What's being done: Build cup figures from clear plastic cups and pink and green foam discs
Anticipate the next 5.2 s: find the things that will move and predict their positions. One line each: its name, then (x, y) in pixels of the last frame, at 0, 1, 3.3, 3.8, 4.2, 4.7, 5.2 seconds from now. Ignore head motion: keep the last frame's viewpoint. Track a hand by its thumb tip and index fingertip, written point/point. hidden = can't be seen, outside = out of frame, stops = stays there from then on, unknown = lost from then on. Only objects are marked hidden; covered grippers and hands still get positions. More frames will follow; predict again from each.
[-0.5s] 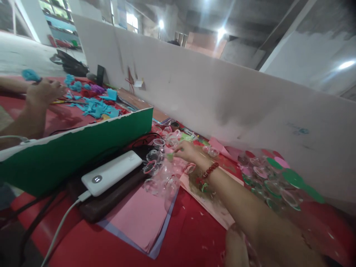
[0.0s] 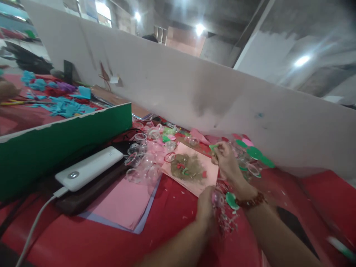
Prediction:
light green paper scoop: (213, 149) (228, 190) (191, 158) (190, 159) (191, 164) (196, 165) (208, 174)
clear plastic cup with pink inside: hidden (222, 204) hidden (200, 188) (200, 187) (199, 185) (198, 183)
right hand: (212, 147)/(214, 149) (232, 198)/(229, 189) (192, 157)/(189, 157) (193, 158)/(190, 157) (192, 164)/(191, 162) (196, 166)/(197, 163) (209, 174)/(209, 173)

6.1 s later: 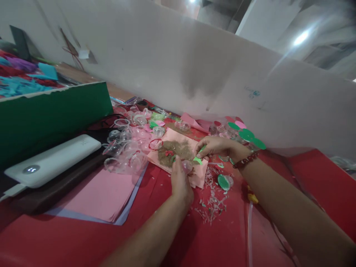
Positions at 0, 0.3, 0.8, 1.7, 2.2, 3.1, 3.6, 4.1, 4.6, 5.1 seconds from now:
light green paper scoop: (198, 159) (198, 160) (196, 159) (197, 152) (191, 151) (187, 156) (187, 157) (191, 159) (188, 158) (188, 154)
clear plastic cup with pink inside: (187, 167) (188, 167) (187, 166) (179, 163) (176, 161) (176, 162) stops
right hand: (201, 159)/(197, 158) (201, 158)/(197, 159) (198, 157)/(196, 157) (202, 152)/(199, 150) (194, 151)/(192, 150) (188, 156)/(188, 155) (188, 157)/(188, 156) (191, 159)/(190, 157) (189, 156)/(187, 155) (191, 152)/(189, 151)

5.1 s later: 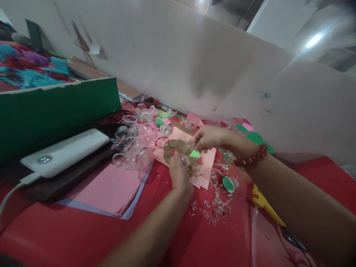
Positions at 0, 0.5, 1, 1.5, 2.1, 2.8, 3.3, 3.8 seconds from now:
light green paper scoop: (195, 154) (200, 165) (197, 156) (193, 155) (188, 157) (185, 156) (202, 150) (206, 154)
clear plastic cup with pink inside: (185, 160) (180, 159) (175, 158) (175, 158) (173, 158) (172, 152) (177, 147) (194, 151)
right hand: (198, 151)/(196, 150) (204, 165)/(203, 163) (201, 157)/(200, 155) (197, 156)/(197, 155) (193, 157)/(190, 156) (189, 157)/(189, 158) (201, 154)/(199, 152) (207, 160)/(206, 146)

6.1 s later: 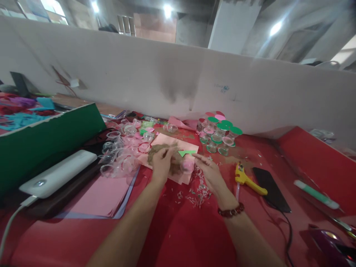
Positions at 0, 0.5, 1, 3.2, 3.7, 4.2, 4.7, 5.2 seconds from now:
left hand: (175, 151)/(176, 149) (187, 155)/(185, 142) (165, 136)/(167, 136) (134, 129)/(132, 126) (140, 133)/(137, 129) (131, 117)/(133, 120) (198, 175)/(205, 176) (193, 174)/(188, 158)
right hand: (195, 159)/(194, 154) (203, 142)/(193, 140) (186, 159)/(184, 161) unknown

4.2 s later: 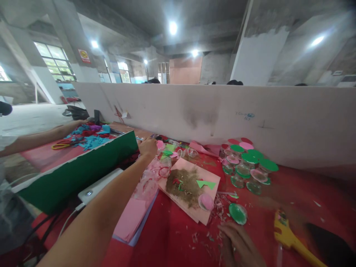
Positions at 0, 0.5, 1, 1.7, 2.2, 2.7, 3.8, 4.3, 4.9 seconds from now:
light green paper scoop: (205, 184) (205, 184) (205, 184) (205, 184) (205, 184) (205, 184) (205, 184) (205, 169) (198, 168)
clear plastic cup with pink inside: (206, 202) (208, 201) (209, 200) (178, 176) (175, 176) (172, 173) (169, 175) (182, 173) (181, 172)
pink foam disc: hidden (228, 221) (230, 217) (226, 218) (200, 192) (199, 186) (205, 199) (200, 192) (207, 194)
peach paper sheet holding brown powder: (188, 188) (188, 188) (188, 188) (188, 188) (188, 188) (188, 188) (195, 182) (196, 175) (198, 177)
left hand: (158, 142)/(159, 144) (217, 216)/(227, 220) (214, 211)/(208, 189) (181, 181)/(178, 170) (178, 179)/(175, 172) (176, 174)/(174, 172) (175, 175)/(172, 176) (187, 176)/(184, 172) (187, 176)/(185, 172)
right hand: (223, 237)/(219, 226) (232, 227)/(230, 226) (234, 221)/(232, 223) (229, 220)/(228, 204) (202, 192)/(200, 184) (201, 185)/(201, 181) (209, 194)/(208, 197) (205, 186)/(203, 187) (211, 188)/(210, 191)

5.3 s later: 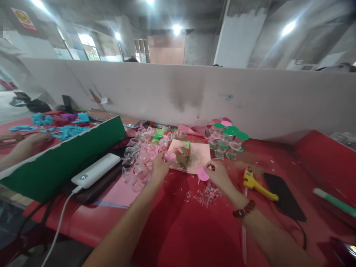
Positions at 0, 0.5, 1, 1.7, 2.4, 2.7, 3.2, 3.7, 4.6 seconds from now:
clear plastic cup with pink inside: (169, 157) (172, 160) (174, 159) (182, 161) (182, 161) (182, 161) (183, 159) (184, 158) (192, 156)
pink foam disc: (203, 174) (196, 161) (195, 158) (195, 156) (191, 155) (191, 153) (194, 151) (197, 159) (197, 159)
left hand: (174, 159)/(171, 154) (175, 162)/(174, 157) (176, 161)/(174, 156) (182, 166)/(186, 158) (185, 166)/(185, 156) (185, 166)/(186, 157) (185, 165)/(185, 156) (187, 160)/(177, 146) (194, 161)/(195, 151)
right hand: (205, 168)/(206, 170) (197, 160)/(197, 160) (193, 156)/(195, 157) (191, 153)/(195, 152) (188, 149)/(190, 150) (190, 149)/(187, 149) (194, 148)/(189, 147) (202, 168)/(198, 160) (222, 175)/(220, 181)

